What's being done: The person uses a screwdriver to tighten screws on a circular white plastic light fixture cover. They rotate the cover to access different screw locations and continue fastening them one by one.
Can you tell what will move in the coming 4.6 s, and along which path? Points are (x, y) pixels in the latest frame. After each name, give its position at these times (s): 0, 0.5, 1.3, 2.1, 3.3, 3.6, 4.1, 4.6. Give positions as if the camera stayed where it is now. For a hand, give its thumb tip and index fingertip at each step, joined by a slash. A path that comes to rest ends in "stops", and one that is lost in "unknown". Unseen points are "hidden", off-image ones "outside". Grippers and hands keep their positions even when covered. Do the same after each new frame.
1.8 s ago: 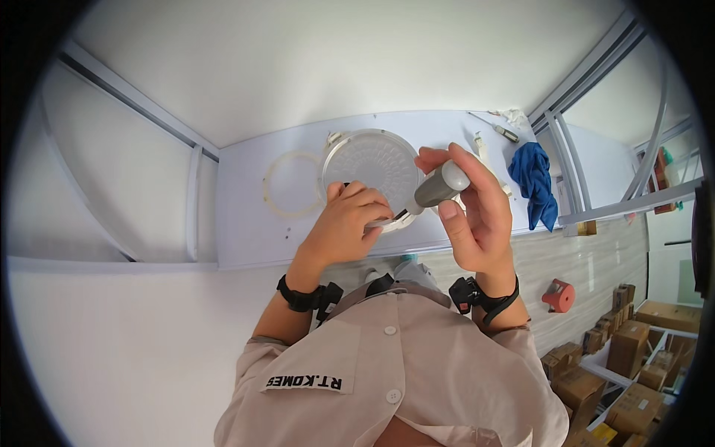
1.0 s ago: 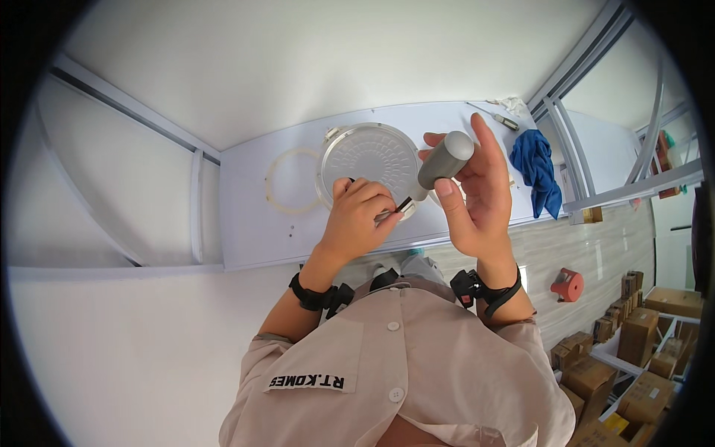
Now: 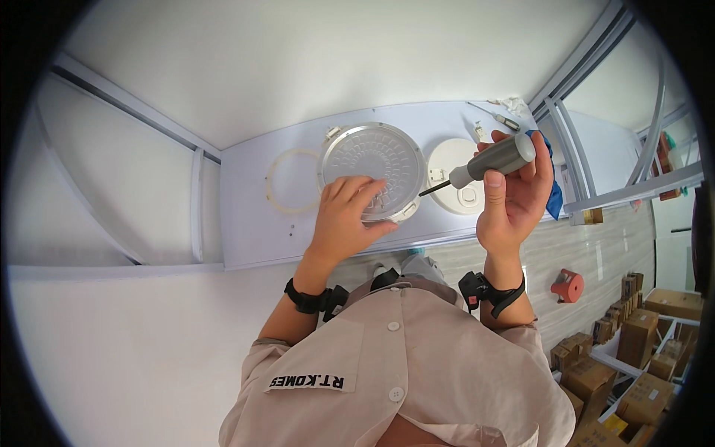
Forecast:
gray-handled screwdriver: (480, 168) (484, 166) (456, 178) (460, 160) (446, 158) (435, 152) stops
round white cover with metal plate: (373, 172) (371, 174) (360, 173) stops
left hand: (392, 220)/(386, 189) (379, 227)/(386, 212) (354, 216)/(362, 206) (404, 197)/(399, 191) stops
right hand: (486, 170)/(530, 129) (496, 167)/(542, 131) (459, 190)/(512, 141) (456, 174)/(492, 127) (432, 175)/(478, 122) (422, 168)/(465, 105) (429, 163)/(433, 119) (438, 146)/(431, 114)

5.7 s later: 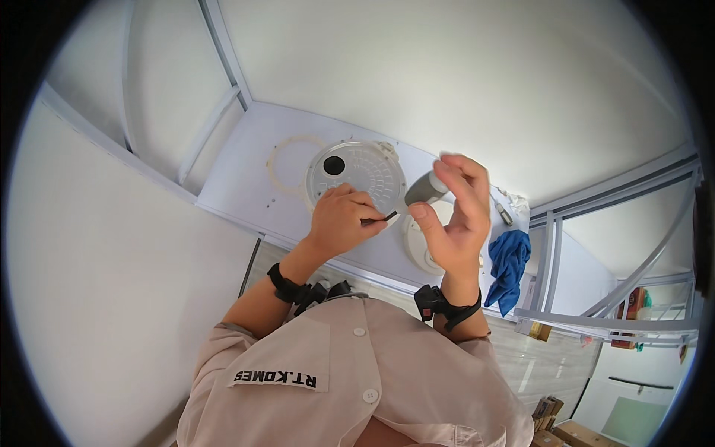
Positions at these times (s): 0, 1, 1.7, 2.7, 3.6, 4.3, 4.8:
gray-handled screwdriver: (419, 193) (424, 198) (419, 195) (420, 203) (408, 205) (436, 198) (465, 194)
left hand: (380, 224)/(379, 220) (379, 224)/(378, 220) (377, 225)/(376, 221) (377, 223)/(377, 218) (377, 221)/(374, 218) (381, 217)/(374, 215) (355, 218)/(357, 212)
right hand: (423, 195)/(435, 163) (416, 206)/(438, 166) (419, 201)/(434, 158) (417, 214)/(433, 173) (404, 217)/(417, 178) (439, 210)/(460, 170) (483, 195)/(511, 168)

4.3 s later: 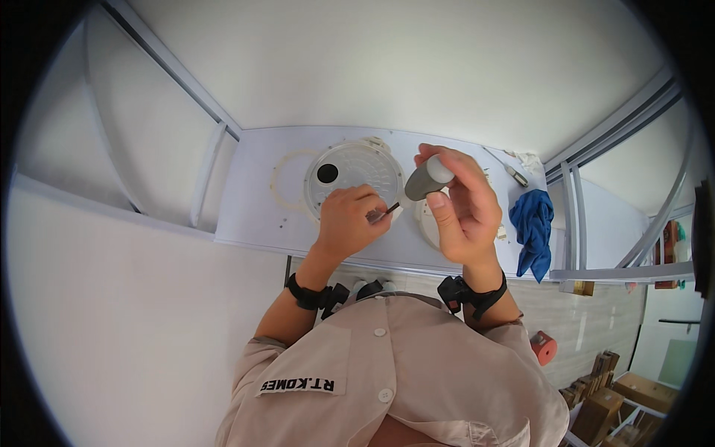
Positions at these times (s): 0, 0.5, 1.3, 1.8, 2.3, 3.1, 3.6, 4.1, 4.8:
gray-handled screwdriver: (420, 186) (454, 172) (456, 177) (416, 177) (403, 186) (398, 187) (389, 182) (389, 182) (379, 185)
round white cover with metal plate: (354, 187) (354, 188) (349, 191) (334, 190) stops
left hand: (386, 213)/(378, 212) (361, 220)/(362, 213) (354, 233)/(359, 228) (332, 233)/(332, 226) (373, 215)/(369, 207) stops
right hand: (428, 196)/(436, 150) (472, 168)/(497, 131) (470, 178)/(494, 140) (422, 184)/(449, 136) (403, 200)/(430, 148) (394, 201)/(419, 151) (386, 190)/(402, 148) (387, 188)/(392, 155) (386, 190)/(375, 151)

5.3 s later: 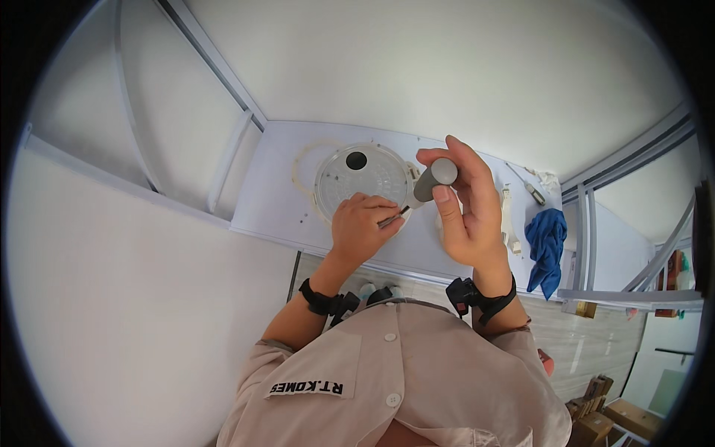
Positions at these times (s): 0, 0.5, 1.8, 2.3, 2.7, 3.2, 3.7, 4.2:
right hand: (420, 194)/(427, 155) (426, 192)/(428, 154) (428, 192)/(436, 152) (424, 197)/(433, 157) (428, 193)/(431, 156) (426, 195)/(431, 153) (413, 204)/(427, 150) (408, 207)/(425, 153)

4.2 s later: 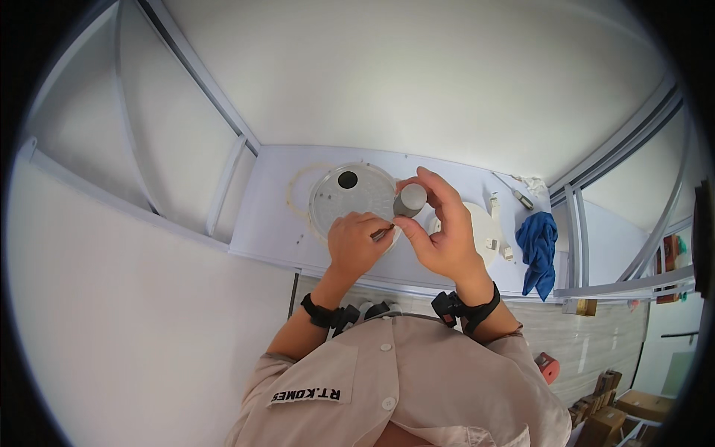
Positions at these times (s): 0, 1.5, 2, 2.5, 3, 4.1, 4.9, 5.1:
gray-handled screwdriver: (404, 207) (442, 195) (447, 199) (443, 188) (456, 192) (449, 213) (439, 219) (443, 213)
round white cover with metal plate: (357, 207) (357, 209) (357, 209) (390, 210) (383, 209) stops
left hand: (390, 231)/(386, 230) (373, 234)/(373, 224) (389, 237)/(390, 226) (383, 248)/(390, 247) (360, 243)/(368, 244) (406, 242)/(405, 236) stops
right hand: (397, 220)/(409, 168) (439, 202)/(470, 161) (446, 204)/(477, 164) (446, 190)/(477, 151) (458, 194)/(490, 158) (438, 227)/(475, 185) (423, 234)/(456, 184) (420, 226)/(466, 182)

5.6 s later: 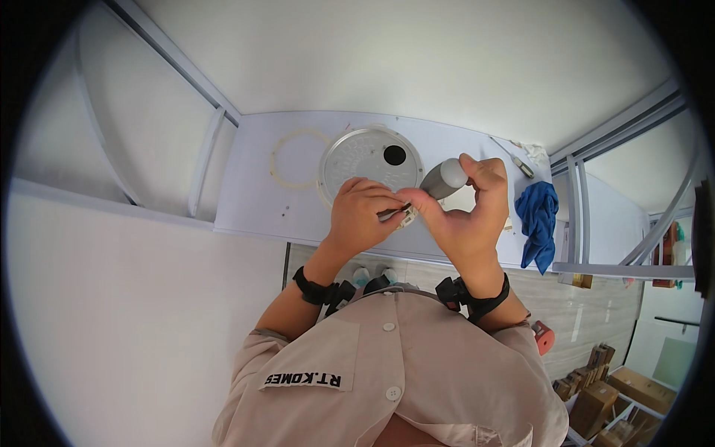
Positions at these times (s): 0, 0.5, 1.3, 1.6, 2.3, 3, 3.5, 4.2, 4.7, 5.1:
right hand: (397, 197)/(457, 155) (421, 205)/(433, 151) (429, 205)/(455, 167) (427, 208)/(447, 161) (430, 206)/(442, 162) (434, 201)/(442, 161) (425, 209)/(433, 169) (423, 203)/(435, 144) (431, 195)/(444, 131) (441, 190)/(452, 137)

